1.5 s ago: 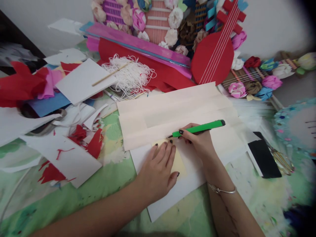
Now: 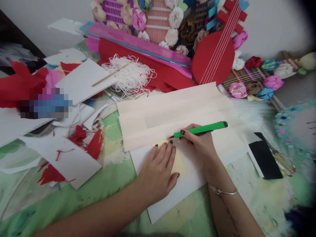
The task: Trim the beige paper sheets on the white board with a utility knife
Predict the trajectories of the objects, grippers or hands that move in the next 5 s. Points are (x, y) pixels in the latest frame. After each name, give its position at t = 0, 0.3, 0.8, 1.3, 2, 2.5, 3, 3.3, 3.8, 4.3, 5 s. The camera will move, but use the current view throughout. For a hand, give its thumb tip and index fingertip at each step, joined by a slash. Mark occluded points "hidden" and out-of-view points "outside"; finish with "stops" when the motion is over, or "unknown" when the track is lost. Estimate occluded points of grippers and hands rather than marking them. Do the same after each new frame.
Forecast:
green utility knife: (200, 129) (201, 129) (202, 129) (202, 128) (203, 129) (204, 128) (204, 128) (204, 128) (205, 128) (205, 128) (207, 133)
right hand: (181, 131)/(183, 133) (181, 131)/(183, 133) (182, 130)/(184, 133) (183, 129)/(186, 133) (183, 130)/(186, 132) (184, 130)/(187, 132) (185, 129)/(188, 132) (186, 129)/(188, 133) (186, 129)/(189, 132) (187, 128)/(190, 132) (188, 127)/(189, 123)

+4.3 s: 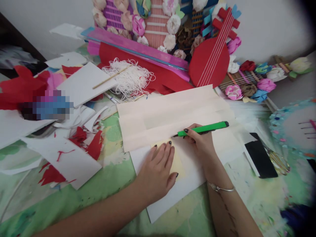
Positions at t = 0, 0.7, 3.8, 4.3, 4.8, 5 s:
green utility knife: (202, 128) (204, 133) (202, 164) (210, 161) (209, 158) (206, 161)
right hand: (185, 129)/(188, 133) (186, 127)/(187, 123) (187, 158)/(187, 148) (196, 152)/(193, 145) (196, 150)/(193, 144) (191, 155)/(193, 145)

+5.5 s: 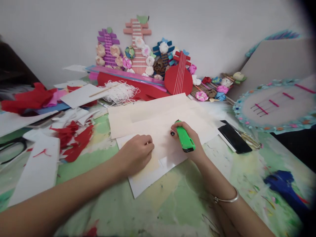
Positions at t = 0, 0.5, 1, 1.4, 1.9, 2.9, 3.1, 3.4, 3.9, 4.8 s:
green utility knife: (184, 138) (186, 138) (189, 138) (182, 151) (178, 153) (175, 153) (177, 152) (177, 153) (177, 148) (177, 146)
yellow paper square: (146, 168) (146, 168) (146, 168) (146, 168) (146, 168) (146, 168) (146, 168) (146, 168) (122, 150) (118, 153)
left hand: (151, 149)/(151, 153) (162, 193)/(170, 159) (159, 165)/(167, 154) (160, 157)/(160, 158) (160, 155)/(160, 157) (162, 156)/(162, 157) (162, 154)/(162, 155) (160, 151)/(161, 154) (157, 151)/(156, 151) (151, 140)/(154, 141)
right hand: (171, 133)/(173, 129) (173, 133)/(176, 128) (176, 134)/(177, 129) (176, 151)/(173, 151) (179, 153)/(171, 153) (178, 153)/(169, 154) (174, 152)/(168, 151) (172, 152)/(168, 150) (172, 145)/(169, 145) (172, 140)/(167, 143)

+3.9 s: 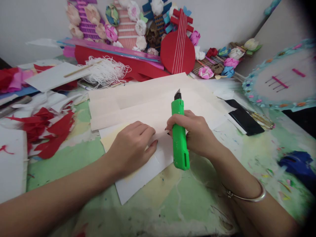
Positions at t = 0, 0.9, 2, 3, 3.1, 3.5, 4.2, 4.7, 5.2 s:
green utility knife: (180, 134) (180, 131) (188, 130) (181, 142) (182, 144) (173, 146) (180, 161) (175, 139) (172, 147)
beige paper sheets: (157, 105) (158, 102) (157, 105) (156, 108) (157, 107) (155, 102) (147, 107) (154, 106) (161, 109)
yellow paper square: (111, 141) (104, 144) (116, 154) stops
left hand: (156, 139)/(154, 139) (146, 126)/(151, 127) (135, 121)/(148, 121) (154, 141)/(162, 139) (155, 140)/(162, 140) (162, 140)/(164, 140) (157, 144)/(157, 149) (127, 106)/(127, 106) (108, 104)/(98, 107)
right hand: (174, 131)/(170, 131) (174, 125)/(167, 128) (179, 121)/(173, 129) (180, 135)/(170, 136) (179, 134)/(169, 136) (175, 137)/(164, 140) (179, 145)/(170, 152) (171, 135)/(166, 136) (167, 142)/(160, 141)

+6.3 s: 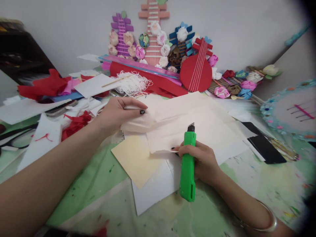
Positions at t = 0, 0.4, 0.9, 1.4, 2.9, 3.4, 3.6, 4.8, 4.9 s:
green utility knife: (188, 165) (198, 157) (197, 158) (197, 156) (196, 147) (193, 140) (194, 139) (207, 139) (214, 137)
beige paper sheets: (181, 123) (182, 120) (184, 118) (185, 118) (186, 119) (187, 118) (187, 118) (186, 116) (187, 115)
left hand: (145, 112)/(145, 108) (149, 141)/(160, 112) (153, 127)/(160, 112) (153, 129)/(162, 115) (154, 123)/(158, 108) (159, 123)/(160, 108) (160, 123)/(160, 108) (153, 116)/(156, 101) (154, 115)/(156, 95)
right hand: (184, 155)/(178, 156) (188, 148)/(189, 149) (188, 145)/(188, 148) (187, 144)/(187, 145) (186, 141)/(189, 139) (183, 142)/(186, 134) (183, 142)/(186, 133) (197, 134)/(201, 130) (201, 131)/(207, 129)

